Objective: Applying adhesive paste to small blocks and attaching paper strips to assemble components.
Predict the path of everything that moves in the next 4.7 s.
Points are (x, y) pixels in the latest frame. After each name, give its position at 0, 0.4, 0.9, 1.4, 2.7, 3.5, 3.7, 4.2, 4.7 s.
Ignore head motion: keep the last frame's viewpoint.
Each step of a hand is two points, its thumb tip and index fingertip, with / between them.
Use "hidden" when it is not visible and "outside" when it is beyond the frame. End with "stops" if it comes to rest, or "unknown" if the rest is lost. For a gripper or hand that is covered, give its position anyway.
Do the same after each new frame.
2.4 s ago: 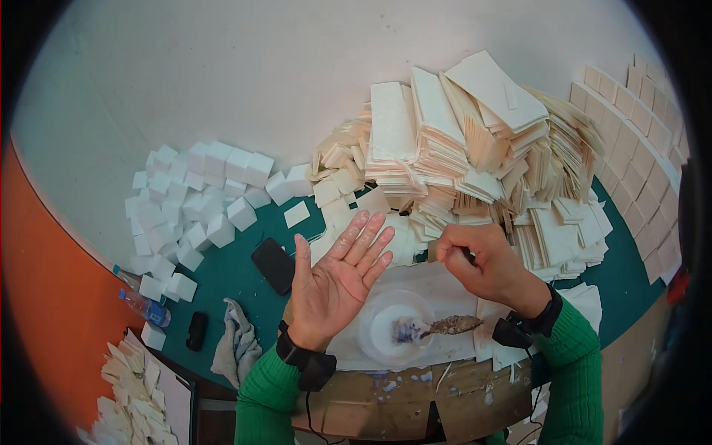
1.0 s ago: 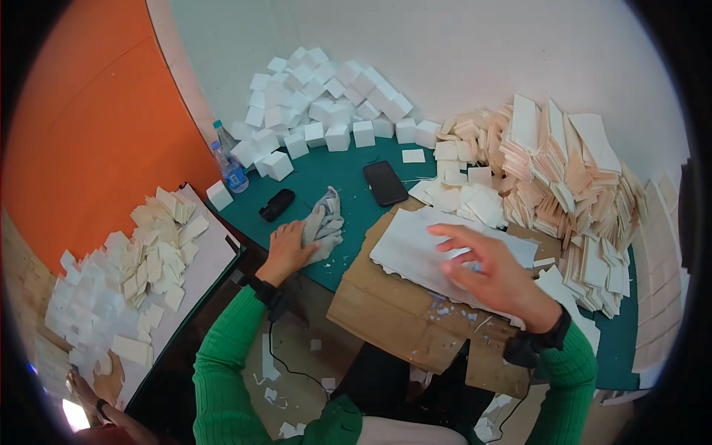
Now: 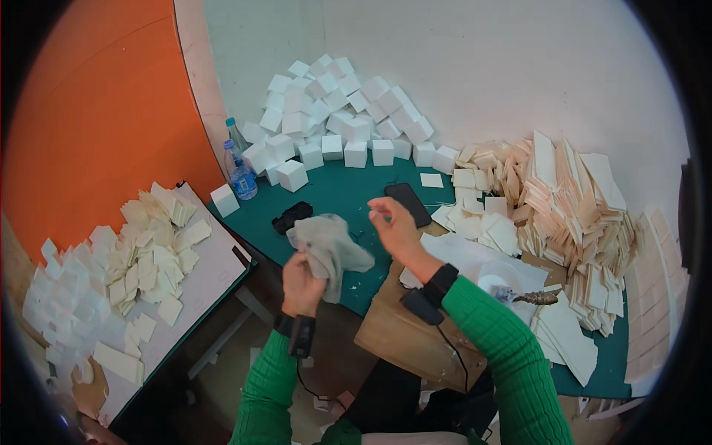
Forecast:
grey cloth rag: (328, 247) (335, 230) (341, 221) (343, 220) (342, 233) (339, 235) (350, 231) (358, 229) (356, 229)
left hand: (305, 252)/(310, 230) (339, 244)/(345, 217) (360, 216)/(341, 196) (339, 194)/(346, 188) (331, 202)/(344, 203) (357, 209)/(352, 199) (337, 206)/(350, 206) (340, 212)/(352, 207) (349, 218)/(363, 211)
right hand: (368, 213)/(372, 207) (368, 193)/(357, 192) (365, 197)/(340, 205) (352, 225)/(336, 221) (357, 225)/(335, 227) (382, 197)/(347, 194) (367, 214)/(342, 211) (379, 209)/(355, 203) (366, 211)/(365, 206)

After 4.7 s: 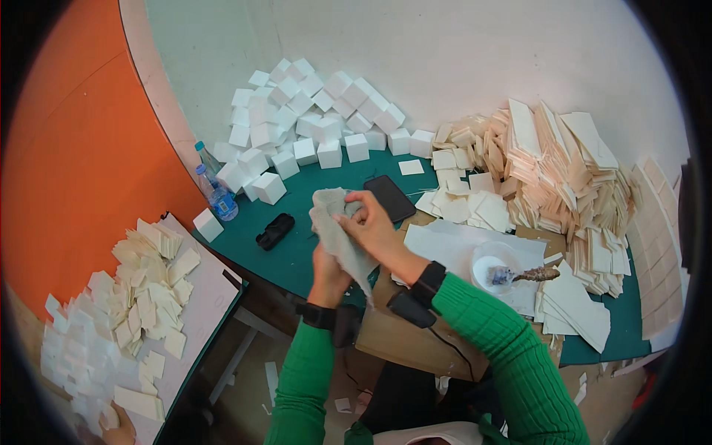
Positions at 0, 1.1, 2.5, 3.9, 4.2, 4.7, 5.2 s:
grey cloth rag: (337, 234) (340, 227) (317, 243) (329, 217) (352, 229) (340, 221) (323, 234)
left hand: (328, 223)/(342, 213) (325, 220)/(337, 211) (280, 246)/(329, 221) (292, 251)/(323, 216) (297, 263)/(325, 221) (285, 256)/(322, 228) (291, 263)/(328, 231)
right hand: (343, 214)/(343, 208) (337, 236)/(335, 239) (326, 223)/(332, 204) (326, 216)/(329, 221) (358, 193)/(346, 213) (315, 237)/(328, 222) (330, 216)/(336, 219)

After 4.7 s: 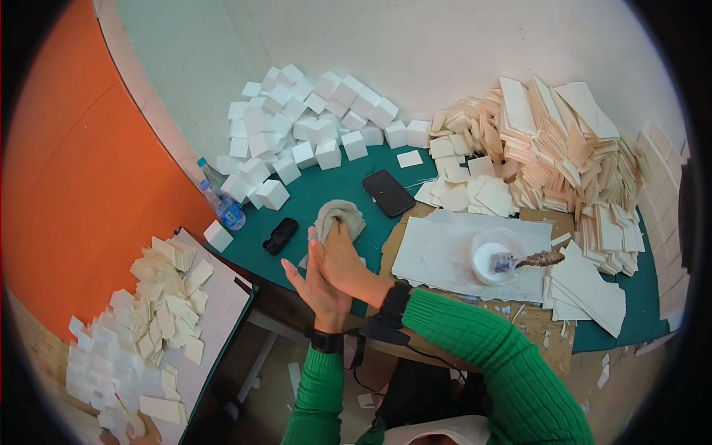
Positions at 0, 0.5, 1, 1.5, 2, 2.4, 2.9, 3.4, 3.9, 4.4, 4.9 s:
grey cloth rag: (338, 220) (325, 233) (341, 224) (349, 235) (330, 217) (333, 244) (349, 244) (342, 249) (342, 250) (338, 250) (337, 235)
right hand: (314, 237)/(327, 222) (330, 215)/(337, 218) (322, 232)/(328, 226) (349, 201)/(344, 208) (319, 222)/(331, 220) (323, 233)/(328, 237) (342, 211)/(340, 228) (329, 219)/(323, 234) (326, 228)/(324, 236) (328, 235)/(339, 244) (326, 233)/(333, 237)

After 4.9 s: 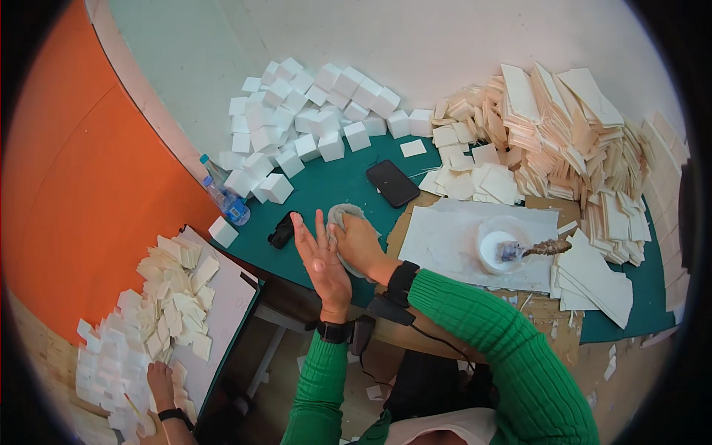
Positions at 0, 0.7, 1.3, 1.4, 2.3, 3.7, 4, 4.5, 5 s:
grey cloth rag: (343, 228) (347, 233) (346, 222) (348, 223) (346, 239) (344, 242) (352, 247) (338, 239) (325, 229)
left hand: (314, 263)/(297, 217) (292, 265)/(295, 221) (287, 252)/(333, 223) (285, 250)/(331, 221) (282, 246)/(330, 222) (279, 255)/(323, 233) (271, 254)/(308, 230) (285, 244)/(319, 224) (319, 239)/(333, 228)
right hand: (331, 227)/(338, 230) (341, 215)/(351, 218) (325, 236)/(326, 233) (329, 231)/(327, 228) (334, 230)/(335, 228) (346, 207)/(338, 219) (348, 214)/(347, 223) (327, 233)/(335, 236) (318, 239)/(316, 246)

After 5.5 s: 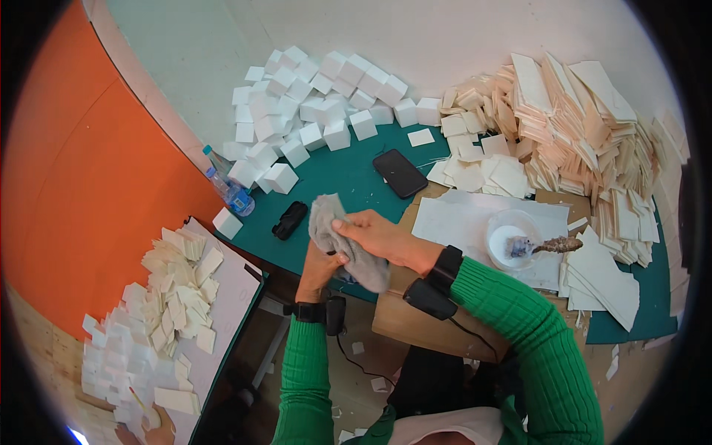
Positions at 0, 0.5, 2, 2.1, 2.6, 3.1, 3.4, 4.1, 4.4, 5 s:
grey cloth rag: (343, 241) (356, 258) (370, 269) (370, 269) (372, 269) (371, 262) (372, 272) (371, 269) (365, 260) (358, 256)
left hand: (349, 255)/(340, 217) (347, 231)/(288, 219) (341, 226)/(342, 215) (345, 227)/(351, 219) (351, 229)/(348, 215) (357, 240)/(363, 236) (352, 239)/(359, 235) (357, 241)/(357, 233) (346, 240)/(325, 230) (340, 226)/(308, 222)
right hand: (333, 223)/(333, 247) (336, 235)/(354, 242) (341, 236)/(350, 238) (342, 231)/(351, 232) (345, 239)/(349, 241) (353, 236)/(366, 246) (339, 249)/(351, 246) (343, 236)/(350, 234) (356, 224)/(353, 235) (353, 216)/(349, 228)

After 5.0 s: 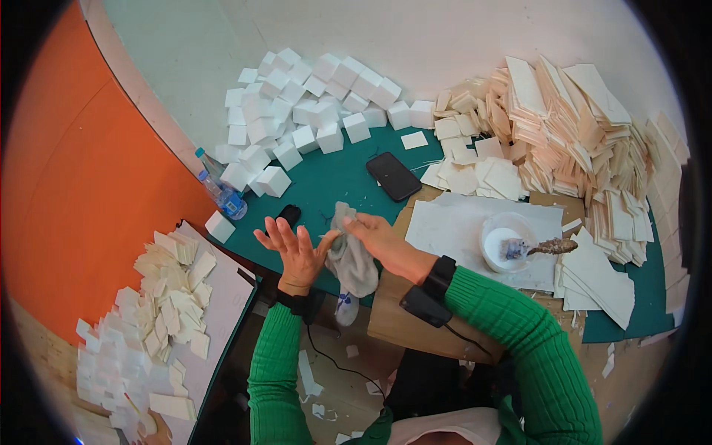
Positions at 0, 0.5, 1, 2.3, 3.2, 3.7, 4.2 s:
grey cloth rag: (350, 260) (358, 260) (364, 274) (366, 261) (367, 262) (368, 260) (360, 239)
left hand: (333, 230)/(301, 227) (338, 234)/(307, 229) (348, 237)/(321, 230) (332, 236)/(287, 215) (311, 223)/(270, 193) (246, 233)/(305, 204) (255, 258)/(324, 225)
right hand: (346, 220)/(341, 233) (351, 215)/(348, 234) (343, 223)/(341, 247) (346, 228)/(362, 228) (339, 237)/(359, 234) (347, 228)/(371, 229) (338, 206)/(356, 206)

